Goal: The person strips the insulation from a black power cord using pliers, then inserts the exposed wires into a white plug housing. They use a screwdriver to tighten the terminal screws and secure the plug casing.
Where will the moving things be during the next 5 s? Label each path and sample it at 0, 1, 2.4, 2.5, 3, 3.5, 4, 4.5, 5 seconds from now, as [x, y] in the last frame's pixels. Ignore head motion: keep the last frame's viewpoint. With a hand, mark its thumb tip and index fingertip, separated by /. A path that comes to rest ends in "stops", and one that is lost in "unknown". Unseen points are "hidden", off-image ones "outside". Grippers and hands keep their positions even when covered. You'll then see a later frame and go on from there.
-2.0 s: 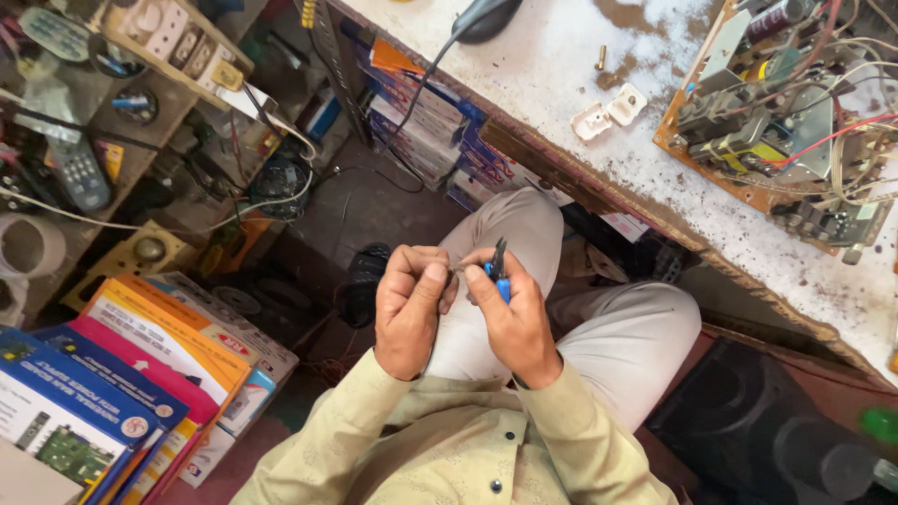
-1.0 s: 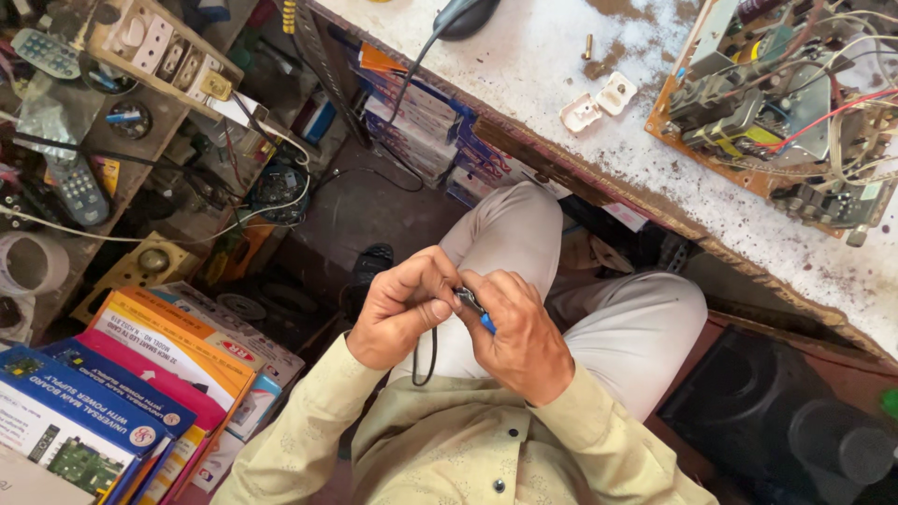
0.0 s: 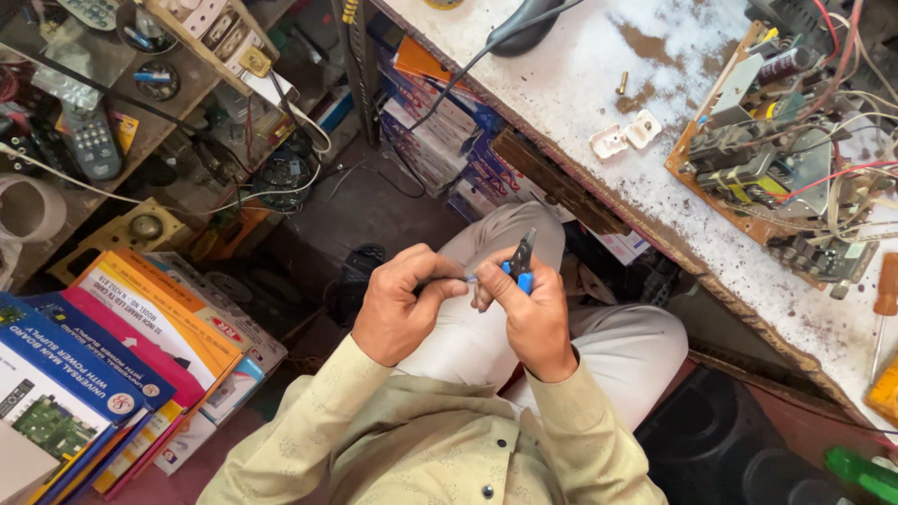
blue-handled pliers: [521, 265] [521, 265] [470, 288] [473, 278] [483, 259] [502, 262] [462, 298] [456, 297] [448, 279]
black power cord: [446, 282] [459, 284] [436, 280] [423, 274] [428, 278] [432, 268] [433, 278] [429, 278] [431, 263]
left hand: [456, 285]/[456, 279] [449, 269]/[454, 263] [441, 283]/[423, 249] [428, 276]/[422, 258] [432, 280]/[437, 280] [434, 264]/[436, 261] [437, 277]/[444, 274] [433, 277]/[438, 275] [426, 258]/[433, 249]
right hand: [485, 266]/[479, 273] [491, 264]/[484, 273] [462, 281]/[461, 263] [449, 275]/[453, 257] [454, 266]/[452, 267] [484, 258]/[469, 257] [437, 296]/[436, 288] [431, 292]/[440, 299] [433, 273]/[430, 277]

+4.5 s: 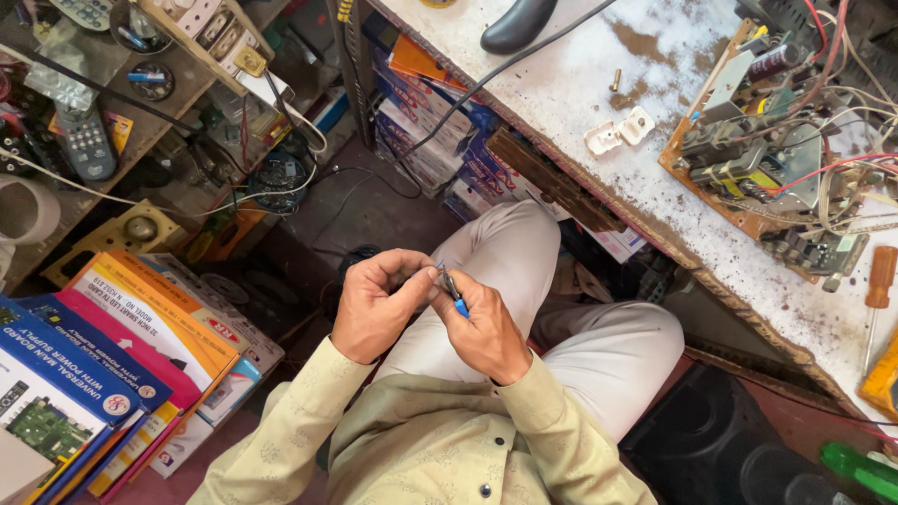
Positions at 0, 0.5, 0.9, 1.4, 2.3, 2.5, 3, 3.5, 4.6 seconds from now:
blue-handled pliers: [453, 293] [445, 276] [465, 263] [485, 259] [461, 271] [458, 271] [493, 258] [517, 274] [593, 236]
black power cord: [427, 275] [428, 259] [436, 244] [415, 224] [430, 254] [430, 255] [412, 232] [416, 230] [472, 258]
left hand: [430, 273]/[435, 272] [423, 254]/[430, 246] [429, 240]/[444, 228] [434, 218]/[432, 212] [430, 249]/[443, 239] [431, 249]/[442, 241] [408, 240]/[423, 218] [427, 225]/[427, 216] [489, 258]/[486, 258]
right hand: [429, 288]/[437, 296] [430, 270]/[427, 274] [453, 244]/[444, 238] [460, 252]/[460, 258] [439, 266]/[441, 266] [438, 266]/[440, 273] [478, 238]/[473, 254] [506, 270]/[503, 243] [583, 212]/[597, 189]

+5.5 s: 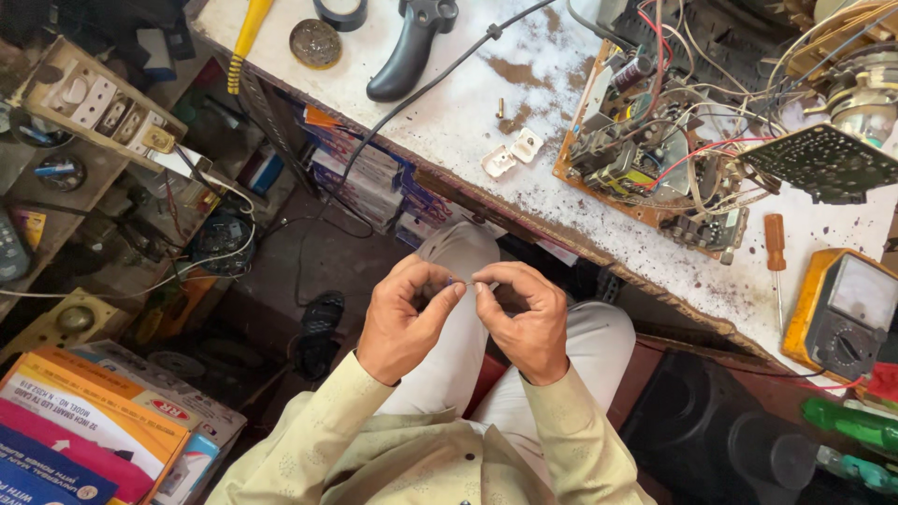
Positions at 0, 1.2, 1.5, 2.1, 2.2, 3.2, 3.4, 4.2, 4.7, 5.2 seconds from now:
black power cord: [449, 286] [450, 289] [445, 289] [432, 308] [430, 314] [433, 300] [400, 284] [429, 231] [440, 254] [441, 261]
small brass plug pin: [505, 125] [505, 125] [505, 125] [505, 125] [505, 125] [505, 125] [505, 125] [489, 222] [489, 242] [487, 249]
left hand: [460, 290]/[452, 289] [464, 299]/[460, 298] [457, 294]/[456, 290] [445, 307]/[439, 307] [444, 312]/[434, 319] [446, 302]/[435, 300] [424, 273]/[419, 273] [462, 232]/[463, 210] [476, 250]/[479, 236] [455, 267]/[457, 262]
right hand: [481, 285]/[480, 280] [482, 287]/[476, 282] [476, 281]/[473, 270] [458, 308]/[456, 292] [455, 318]/[451, 301] [451, 290]/[451, 290] [510, 195]/[508, 187] [502, 221]/[487, 211] [499, 254]/[490, 240] [493, 258]/[494, 249]

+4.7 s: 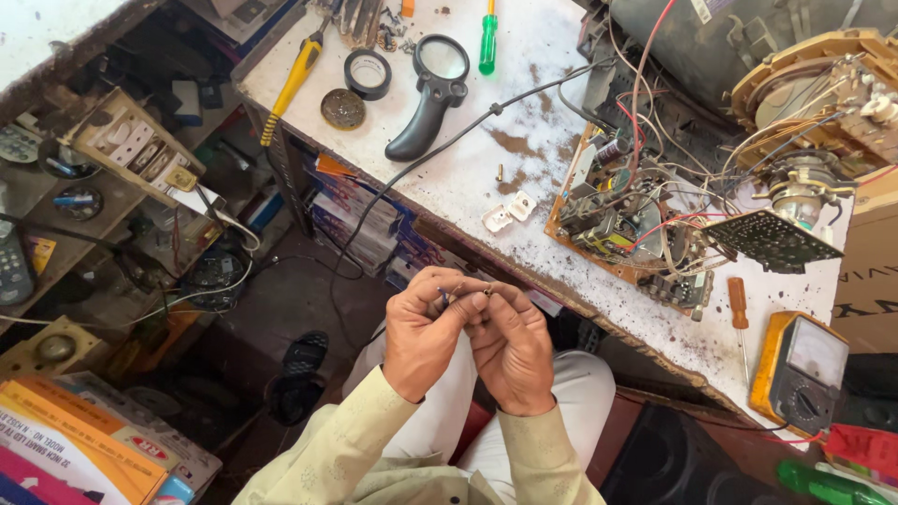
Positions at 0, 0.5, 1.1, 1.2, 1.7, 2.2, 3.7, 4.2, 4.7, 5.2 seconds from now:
black power cord: [449, 299] [450, 305] [452, 309] [453, 311] [452, 315] [439, 313] [448, 339] [449, 347] [449, 336] [479, 355]
small brass plug pin: [487, 290] [485, 297] [483, 310] [483, 309] [478, 316] [463, 314] [458, 338] [453, 344] [460, 335] [470, 351]
left hand: [482, 296]/[485, 284] [462, 311]/[464, 307] [465, 318]/[467, 308] [466, 320]/[471, 309] [465, 320]/[468, 314] [459, 320]/[460, 309] [434, 334]/[456, 325] [435, 342]/[454, 331] [434, 332]/[456, 324] [461, 334]/[481, 333]
right hand: [500, 302]/[492, 288] [497, 305]/[498, 297] [494, 313]/[496, 307] [494, 313]/[495, 307] [491, 320]/[487, 312] [474, 324]/[472, 301] [469, 336]/[474, 334] [462, 337]/[476, 351] [471, 338]/[477, 330] [500, 350]/[500, 344]

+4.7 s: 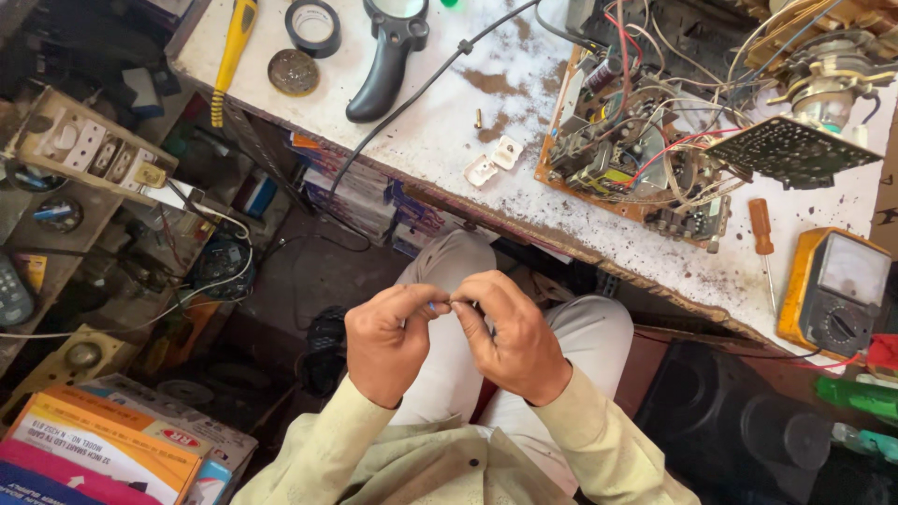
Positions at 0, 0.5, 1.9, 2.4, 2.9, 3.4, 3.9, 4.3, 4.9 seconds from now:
black power cord: [432, 307] [469, 321] [477, 231] [477, 231] [476, 229] stops
orange-handled screwdriver: [763, 245] [763, 245] [619, 209] [608, 195] [578, 188] [575, 180] stops
small brass plug pin: [449, 303] [475, 316] [509, 216] [503, 214] [502, 213] [499, 215] [500, 213] stops
left hand: [418, 304]/[439, 293] [450, 302]/[470, 298] [499, 217]/[505, 216] [500, 216]/[505, 216] [498, 215]/[505, 216] [496, 216]/[502, 215] [498, 214]/[504, 213] stops
right hand: [454, 307]/[459, 298] [490, 314]/[491, 307] [601, 209]/[687, 179] [593, 196]/[656, 161] [570, 197]/[621, 150] [549, 194]/[622, 134] [568, 187]/[628, 149] [566, 181]/[617, 147] [551, 185]/[627, 131]

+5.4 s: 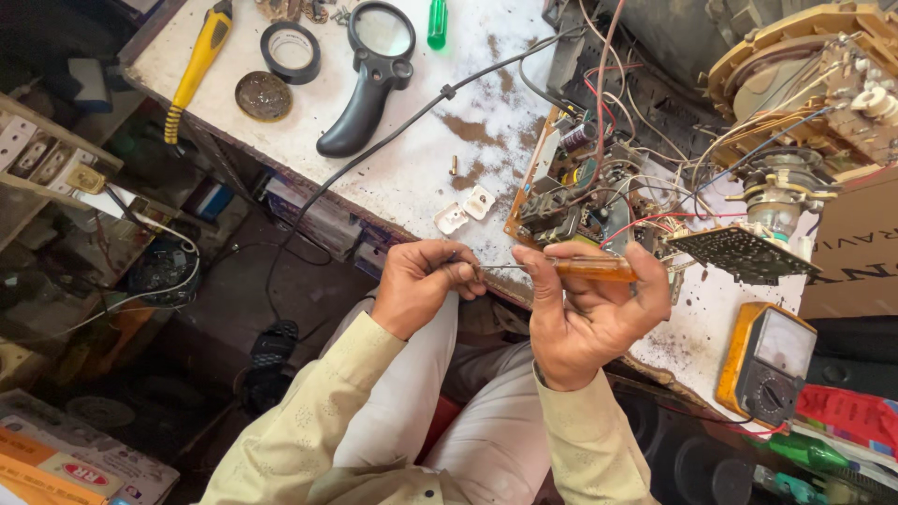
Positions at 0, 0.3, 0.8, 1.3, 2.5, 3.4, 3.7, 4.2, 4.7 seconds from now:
black power cord: [443, 279] [443, 278] [443, 277] [441, 276] [444, 279] [436, 278] [422, 316] [418, 297] [390, 318]
orange-handled screwdriver: [570, 268] [566, 264] [567, 268] [554, 265] [554, 264] [688, 319] [706, 332] stops
small brass plug pin: [476, 267] [474, 265] [474, 266] [471, 267] [471, 268] [465, 276] [456, 291] [451, 304] hidden
left hand: [469, 267]/[477, 267] [468, 266]/[476, 264] [468, 265]/[476, 264] [466, 267]/[475, 261] [467, 270]/[474, 264] [458, 277]/[463, 271] [436, 291]/[441, 279] [435, 297]/[426, 299] [404, 324]/[390, 320]
right hand: [536, 260]/[629, 250] [526, 257]/[626, 243] [526, 260]/[632, 256] [551, 274]/[607, 259] [564, 250]/[604, 243] [635, 313]/[744, 321] [699, 325]/[732, 319] [475, 330]/[482, 305] [419, 296]/[416, 302]

